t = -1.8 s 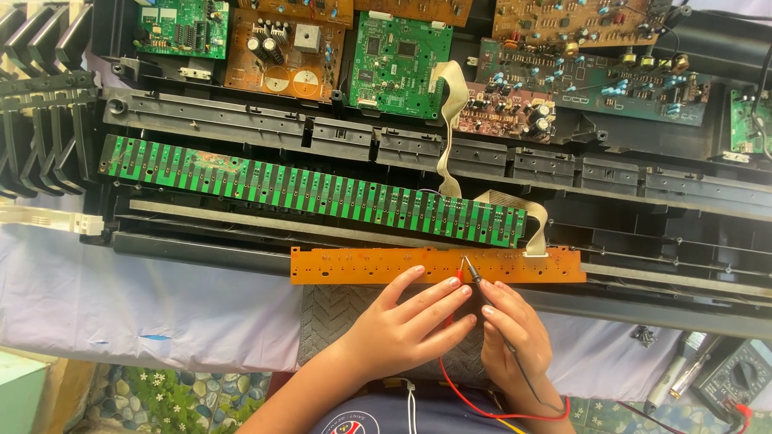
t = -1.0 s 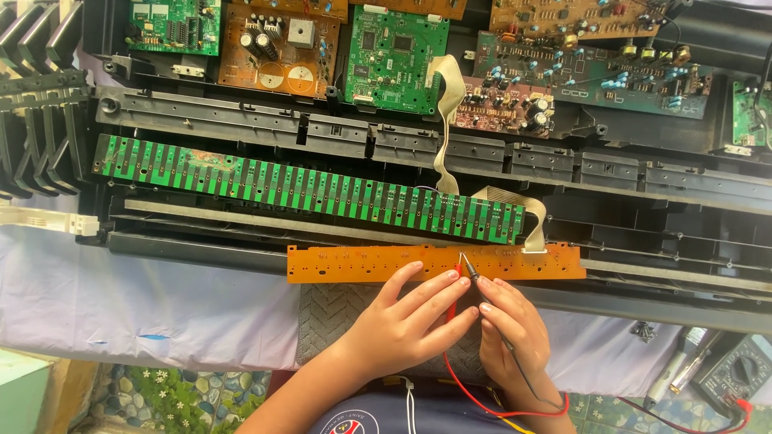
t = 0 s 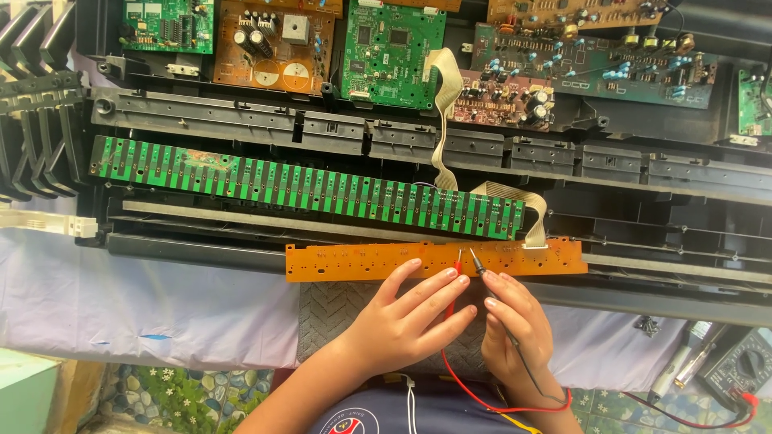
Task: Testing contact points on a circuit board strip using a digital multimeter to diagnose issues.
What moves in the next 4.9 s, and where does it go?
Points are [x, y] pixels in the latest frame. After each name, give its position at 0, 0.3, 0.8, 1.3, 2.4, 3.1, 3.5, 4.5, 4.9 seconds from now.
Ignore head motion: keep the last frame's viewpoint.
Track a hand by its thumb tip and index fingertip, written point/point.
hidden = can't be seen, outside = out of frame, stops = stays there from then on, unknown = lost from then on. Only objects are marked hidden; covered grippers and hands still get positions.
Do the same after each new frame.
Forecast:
red multimeter probe: [457, 272] [458, 273] [458, 276] [462, 285] [471, 269] stops
black multimeter probe: [489, 283] [493, 288] [484, 288] [501, 300] [505, 284] [513, 285] [511, 287] [518, 287] [524, 286]
left hand: [459, 313]/[469, 312] [460, 314]/[471, 315] [464, 319]/[473, 317] [467, 325]/[474, 327] [477, 317]/[489, 310] [477, 312]/[486, 309] stops
right hand: [495, 320]/[490, 304] [502, 323]/[497, 307] [489, 324]/[482, 307] [506, 324]/[498, 310] [507, 317]/[506, 303] [511, 316]/[507, 305] [509, 320]/[504, 309] [522, 318]/[517, 307] [530, 314]/[525, 306]

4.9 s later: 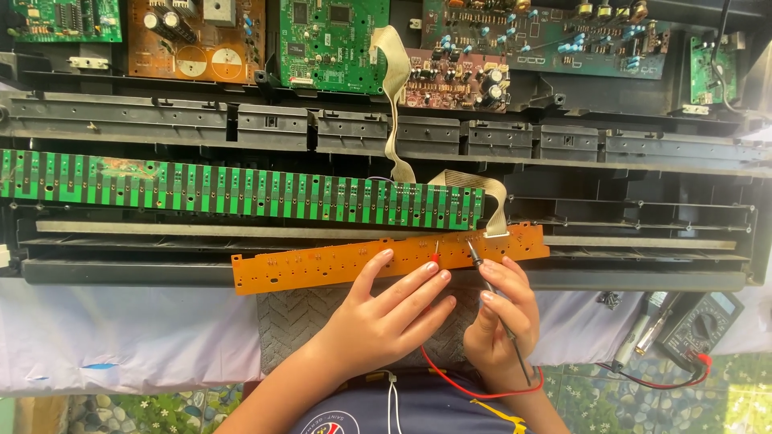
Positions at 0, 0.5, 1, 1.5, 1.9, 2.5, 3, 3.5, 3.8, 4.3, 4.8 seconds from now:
black multimeter probe: [486, 278] [490, 276] [491, 274] [492, 274] [499, 272] [487, 275] [493, 277] [471, 279] [458, 283] [501, 273] [475, 277]
right hand: [493, 307]/[488, 299] [496, 311]/[492, 299] [497, 307]/[493, 296] [503, 306]/[500, 296] [506, 304]/[501, 293] [498, 308]/[492, 297] [490, 309]/[484, 298] [456, 309]/[445, 295] [451, 305]/[439, 303] [503, 306]/[495, 291] [466, 307]/[458, 292]

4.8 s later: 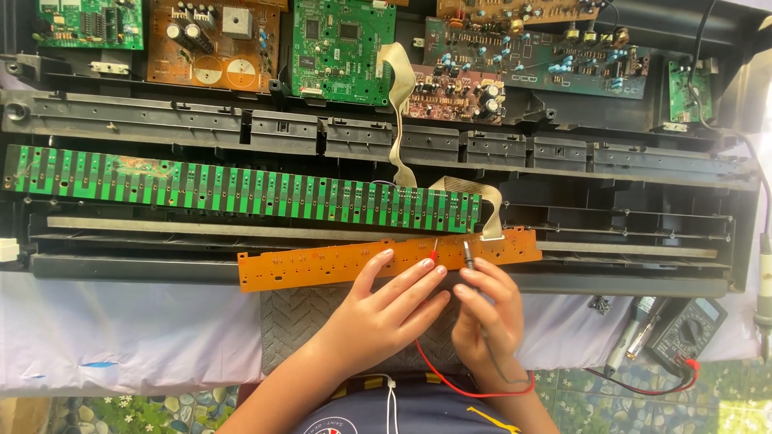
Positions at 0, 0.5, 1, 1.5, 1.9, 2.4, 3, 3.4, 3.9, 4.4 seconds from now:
black multimeter probe: [474, 276] [471, 281] [484, 284] [492, 285] [509, 278] [511, 280] [512, 280] [512, 278] [527, 275] [531, 274]
right hand: [466, 305]/[458, 291] [466, 306]/[458, 293] [475, 307]/[467, 293] [494, 313]/[490, 298] [516, 307]/[512, 295] [517, 307]/[513, 295] [502, 306]/[496, 292] [518, 304]/[513, 289] [524, 297]/[518, 282] [532, 301]/[526, 285]

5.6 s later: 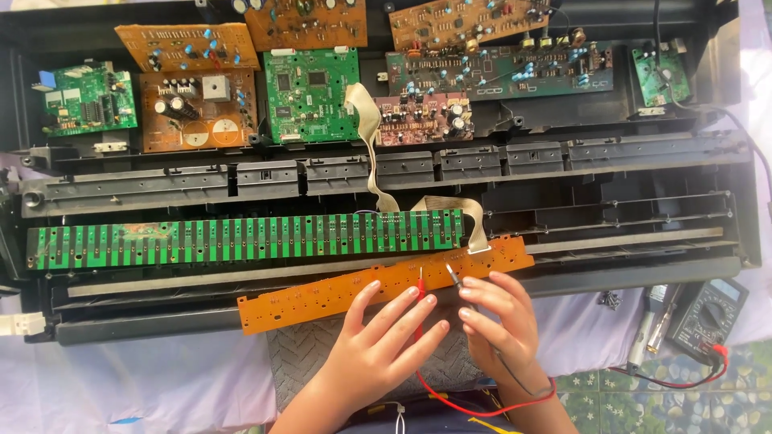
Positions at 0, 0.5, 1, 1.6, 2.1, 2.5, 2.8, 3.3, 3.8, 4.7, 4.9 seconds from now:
red multimeter probe: [420, 292] [411, 288] stops
black multimeter probe: [467, 298] [474, 290] [471, 286] [441, 304] [435, 297] [446, 291] [435, 297] [441, 295] [443, 291] [469, 283] [436, 295]
left hand: [428, 332]/[443, 326] [424, 326]/[433, 324] [421, 319]/[428, 318] [427, 327]/[428, 322] [421, 325]/[423, 322] stops
right hand: [474, 327]/[465, 313] [473, 320]/[464, 307] [467, 322]/[456, 309] [442, 338]/[438, 331] [440, 325]/[434, 313] [455, 320]/[451, 306] [446, 324]/[441, 311] [451, 320]/[447, 310] [458, 313]/[454, 302] [474, 304]/[471, 295] [446, 324]/[443, 311]

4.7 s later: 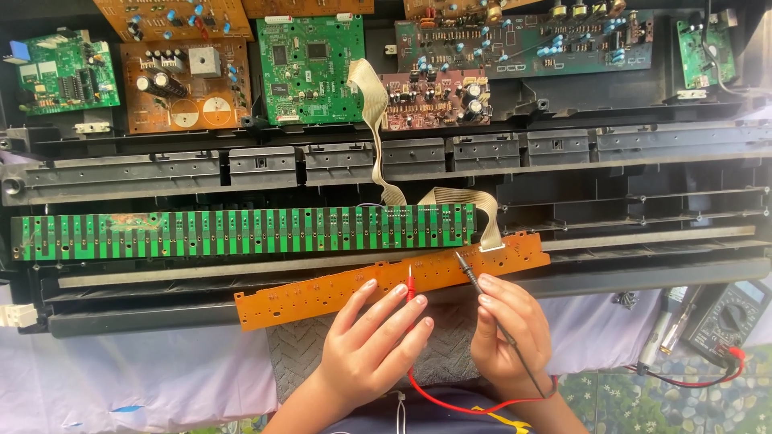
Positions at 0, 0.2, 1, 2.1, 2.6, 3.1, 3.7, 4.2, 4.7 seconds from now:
black multimeter probe: [479, 288] [442, 299] [503, 292] [435, 301] [478, 295] [436, 302] [468, 295] [469, 295] [438, 302]
right hand: [483, 311]/[480, 300] [452, 331]/[449, 317] [510, 316]/[511, 304] [447, 333]/[442, 321] [479, 326]/[478, 309] [451, 343]/[439, 325] [470, 332]/[465, 315] [476, 332]/[472, 314] [447, 343]/[437, 329]

